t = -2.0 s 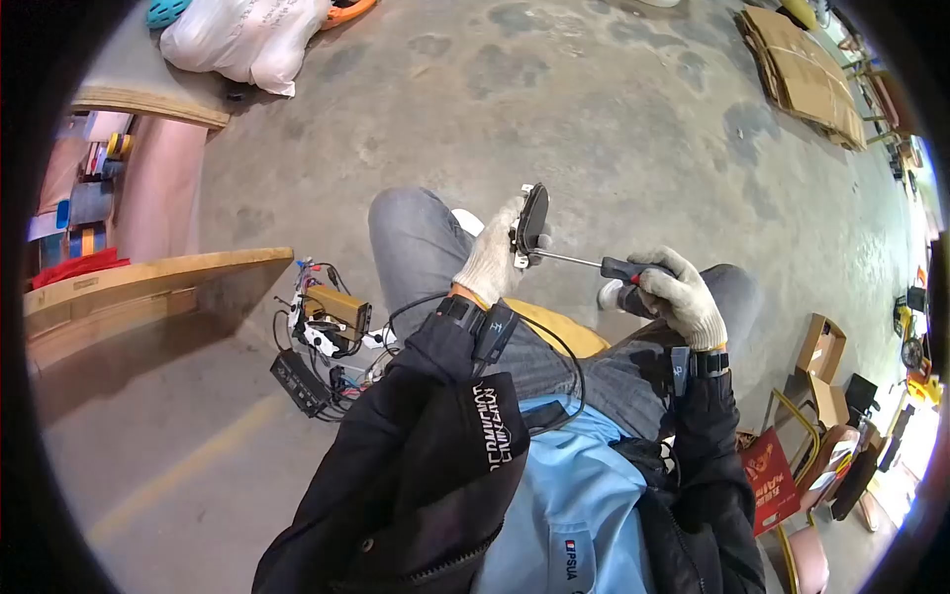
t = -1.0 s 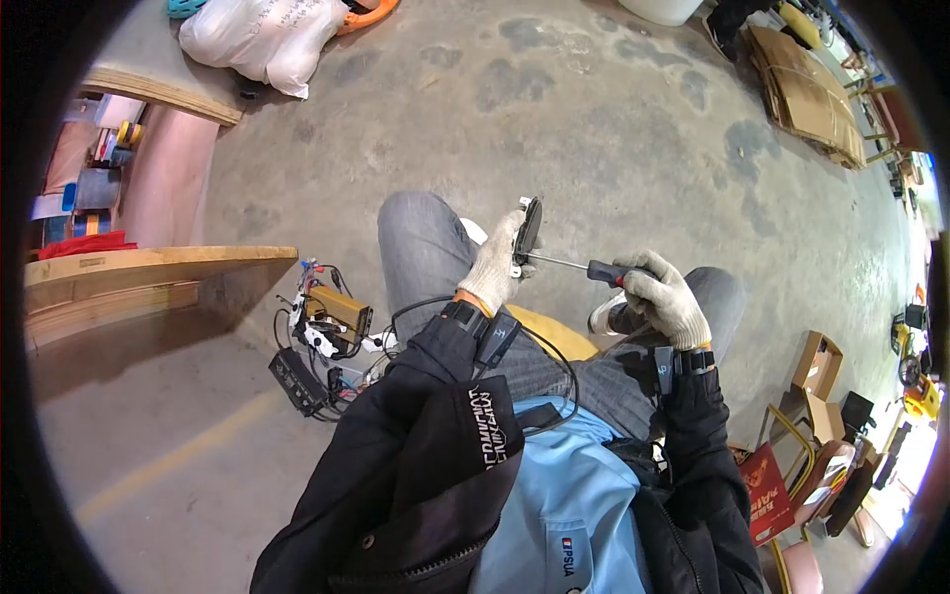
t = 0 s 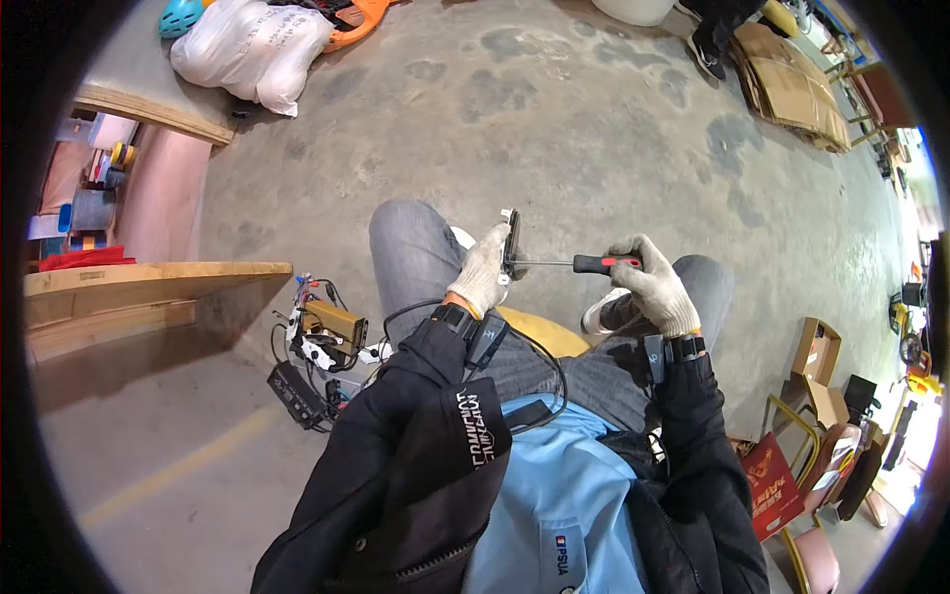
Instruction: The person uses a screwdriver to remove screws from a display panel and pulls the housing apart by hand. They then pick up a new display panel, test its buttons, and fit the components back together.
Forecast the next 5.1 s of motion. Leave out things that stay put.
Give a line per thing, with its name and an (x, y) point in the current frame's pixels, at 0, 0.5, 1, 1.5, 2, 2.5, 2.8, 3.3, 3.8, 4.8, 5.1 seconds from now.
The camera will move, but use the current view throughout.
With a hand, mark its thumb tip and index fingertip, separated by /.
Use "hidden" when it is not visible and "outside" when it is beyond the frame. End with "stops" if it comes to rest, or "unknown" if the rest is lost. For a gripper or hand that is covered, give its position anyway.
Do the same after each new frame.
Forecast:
right hand: (616, 265)/(613, 255) (622, 246)/(611, 246) (626, 242)/(613, 243) (620, 245)/(609, 245) (622, 242)/(610, 245) (620, 242)/(611, 251) (623, 234)/(610, 238) (624, 238)/(611, 236) (624, 240)/(610, 235) (628, 233)/(613, 235) (619, 244)/(609, 243)

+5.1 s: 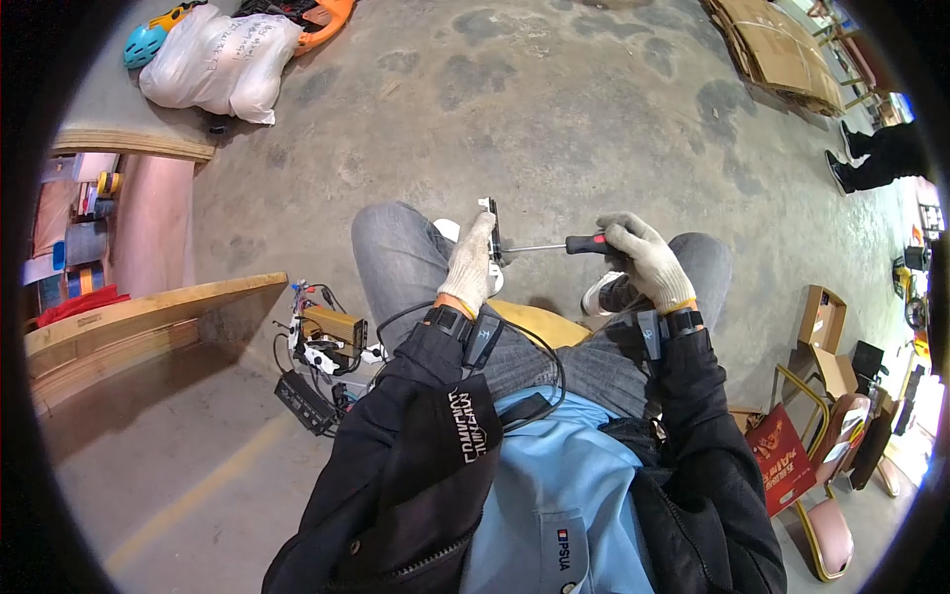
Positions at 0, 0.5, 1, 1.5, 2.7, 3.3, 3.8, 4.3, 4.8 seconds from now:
black display panel with white brackets: (493, 241) (492, 241) (493, 241) (493, 238) (500, 218) (504, 220) stops
screwdriver with black and red handle: (568, 245) (568, 247) (568, 245) (584, 214) (544, 228) stops
left hand: (485, 215)/(496, 226) (484, 214)/(494, 223) (487, 214)/(494, 223) (484, 214)/(496, 224) (506, 215)/(498, 216) (506, 212)/(507, 210) (513, 217)/(498, 205) stops
right hand: (609, 231)/(599, 229) (605, 242)/(603, 242) (604, 234)/(598, 227) (629, 214)/(614, 219) (518, 246)/(526, 263) (527, 243)/(525, 256) (525, 248)/(528, 262) stops

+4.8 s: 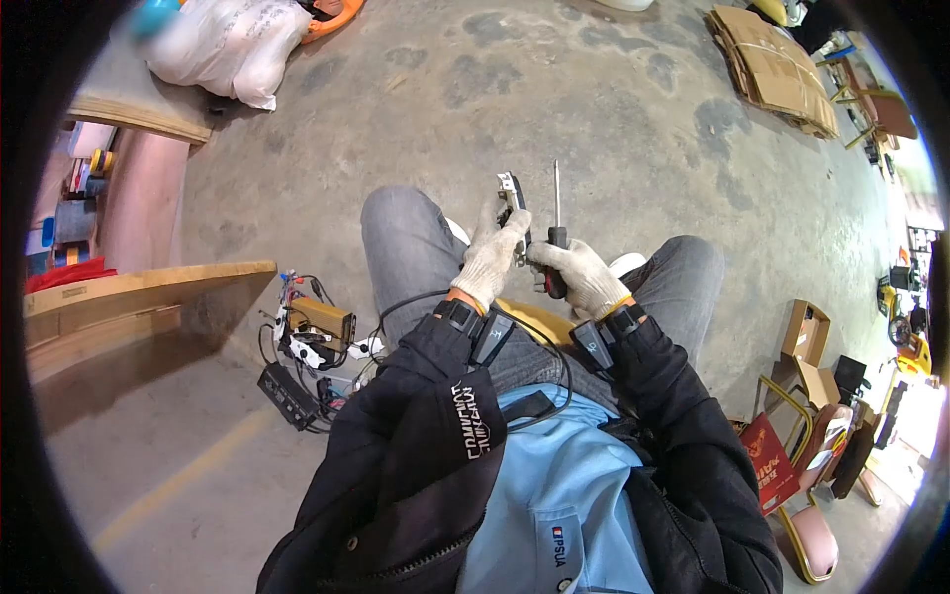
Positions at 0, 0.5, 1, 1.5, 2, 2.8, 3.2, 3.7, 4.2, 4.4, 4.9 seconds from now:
black display panel with white brackets: (517, 215) (517, 214) (516, 213) (518, 214) (517, 214) (518, 216) (517, 216) (517, 216) (518, 217) (513, 220) (497, 226)
screwdriver with black and red handle: (557, 230) (557, 234) (555, 232) (555, 232) (552, 233) (549, 235) (550, 234) (548, 234) (552, 233) (558, 230) (601, 220)
left hand: (523, 213)/(511, 199) (528, 214)/(506, 196) (525, 212)/(507, 198) (525, 216)/(508, 199) (527, 213)/(512, 198) (525, 217)/(515, 207) (525, 217)/(512, 206) (527, 215)/(514, 204) (526, 215)/(514, 205) (520, 211)/(515, 208) (496, 213)/(502, 225)
right hand: (534, 248)/(535, 262) (534, 247)/(537, 260) (532, 248)/(531, 258) (534, 251)/(534, 264) (531, 252)/(531, 265) (532, 252)/(530, 265) (532, 251)/(528, 259) (533, 251)/(530, 263) (532, 256)/(536, 261) (541, 251)/(546, 260) (578, 228)/(580, 235)

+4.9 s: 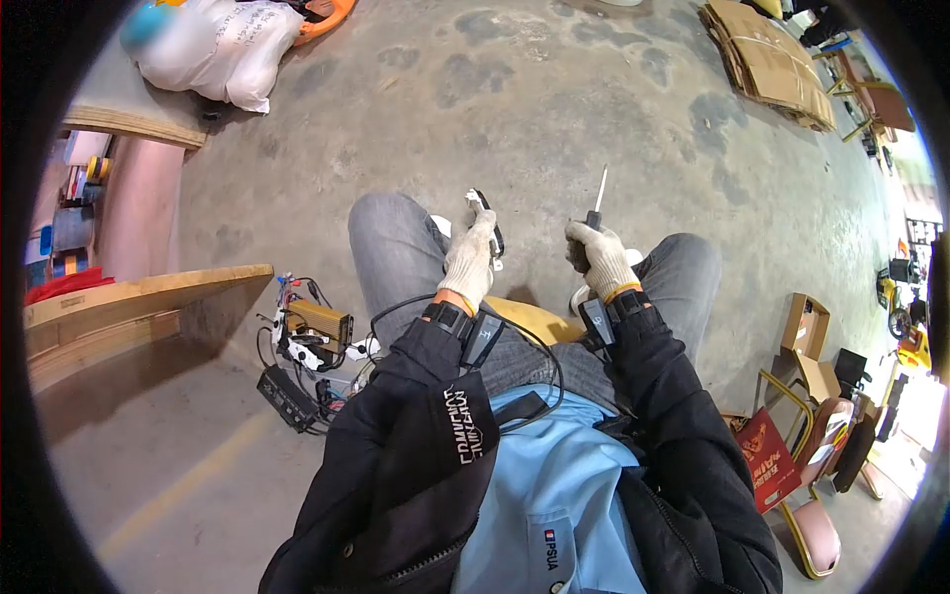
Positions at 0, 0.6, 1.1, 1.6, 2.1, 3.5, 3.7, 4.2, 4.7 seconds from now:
black display panel with white brackets: (488, 226) (494, 227) (496, 229) (515, 242) (501, 226) (438, 216) (443, 216) (431, 215) (440, 211)
screwdriver with black and red handle: (594, 217) (635, 205) (618, 202) (624, 200) (597, 162) (732, 213) (738, 225) (731, 213) (753, 242)
left hand: (487, 212)/(493, 225) (493, 215)/(488, 213) (496, 216)/(493, 216) (518, 228)/(515, 226) (497, 216)/(504, 216) (426, 201)/(433, 200) (427, 199)/(441, 194) (415, 198)/(429, 196) (424, 194)/(436, 197)
right hand: (570, 226)/(572, 233) (612, 203)/(612, 205) (602, 208)/(602, 212) (615, 205)/(612, 211) (598, 167)/(595, 171) (728, 219)/(725, 225) (731, 228)/(729, 236) (729, 219)/(726, 225) (749, 244)/(746, 250)

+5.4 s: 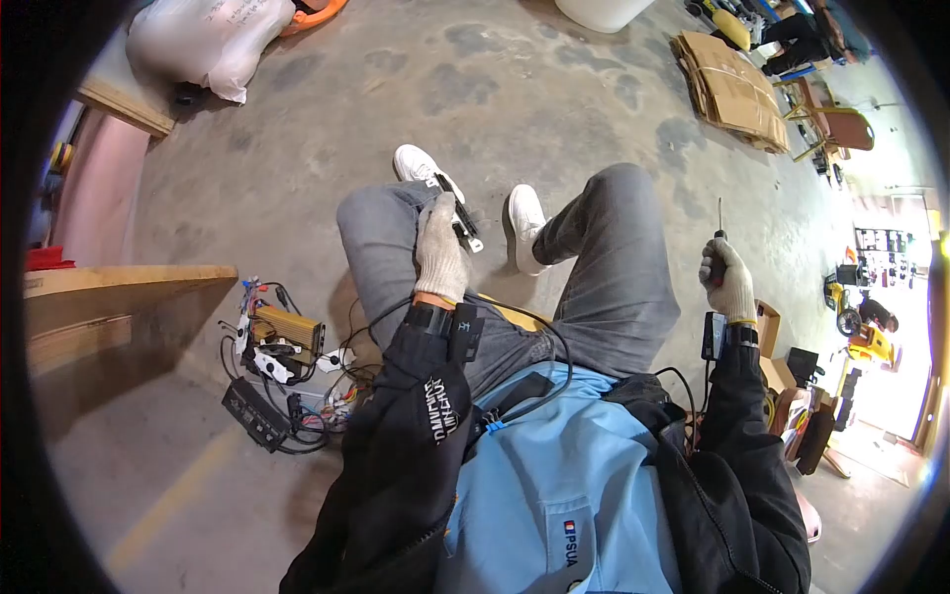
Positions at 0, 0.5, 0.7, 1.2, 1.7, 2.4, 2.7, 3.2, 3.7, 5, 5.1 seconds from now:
black display panel with white brackets: (459, 212) (473, 211) (504, 214) (534, 241) (553, 255) (542, 197) (515, 213) (502, 226) (493, 229) stops
screwdriver with black and red handle: (720, 238) (733, 230) (708, 193) (596, 188) (597, 214) (584, 206) (548, 223) (580, 209) (562, 219) stops
left hand: (447, 195)/(459, 197) (462, 194)/(470, 196) (489, 191)/(510, 197) (518, 215)/(545, 226) (530, 207)/(562, 242) (498, 192)/(532, 195) (495, 196)/(526, 203) (490, 199)/(512, 219) (481, 202)/(502, 226) (482, 200)/(498, 219) (482, 199)/(499, 217)
right hand: (717, 240)/(714, 245) (730, 234)/(724, 237) (715, 194)/(700, 196) (582, 205)/(575, 206) (593, 241)/(578, 233) (572, 216)/(564, 218) (538, 240)/(533, 243) (580, 215)/(568, 222) (589, 234)/(576, 223) stops

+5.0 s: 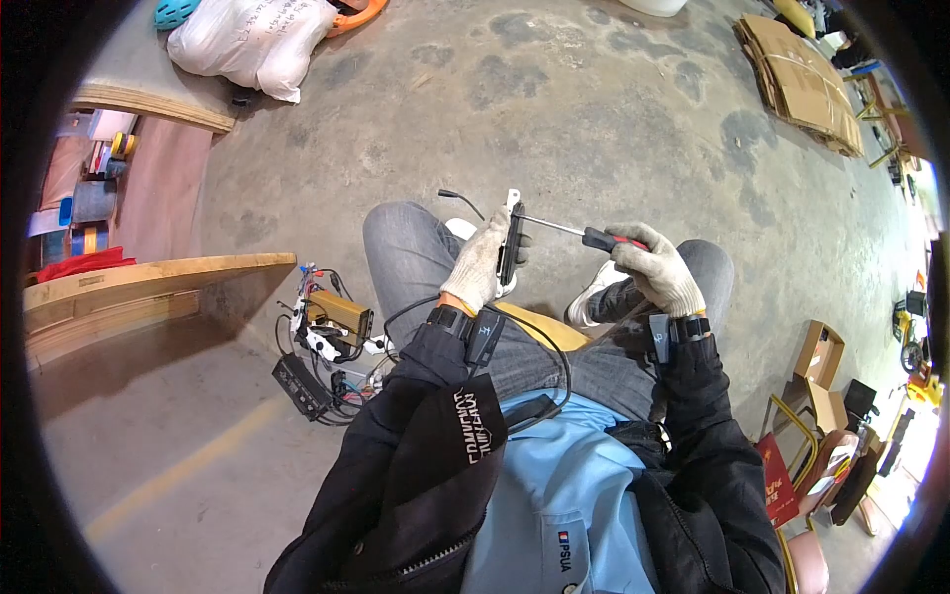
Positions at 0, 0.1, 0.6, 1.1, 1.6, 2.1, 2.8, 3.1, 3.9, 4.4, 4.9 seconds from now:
left hand: (499, 209)/(521, 226) (498, 207)/(522, 225) (504, 210)/(520, 227) (507, 211)/(521, 227) (508, 211)/(524, 227) (509, 212)/(522, 232) (511, 213)/(523, 228) (511, 214)/(524, 229) (514, 216)/(524, 230) stops
right hand: (618, 253)/(608, 234) (618, 250)/(610, 229) (634, 225)/(621, 224) (630, 228)/(617, 236) (632, 227)/(619, 240) (625, 235)/(619, 239) (637, 227)/(623, 221) (639, 226)/(624, 222) (642, 224)/(629, 217) (646, 218)/(631, 214) (649, 212)/(630, 221)

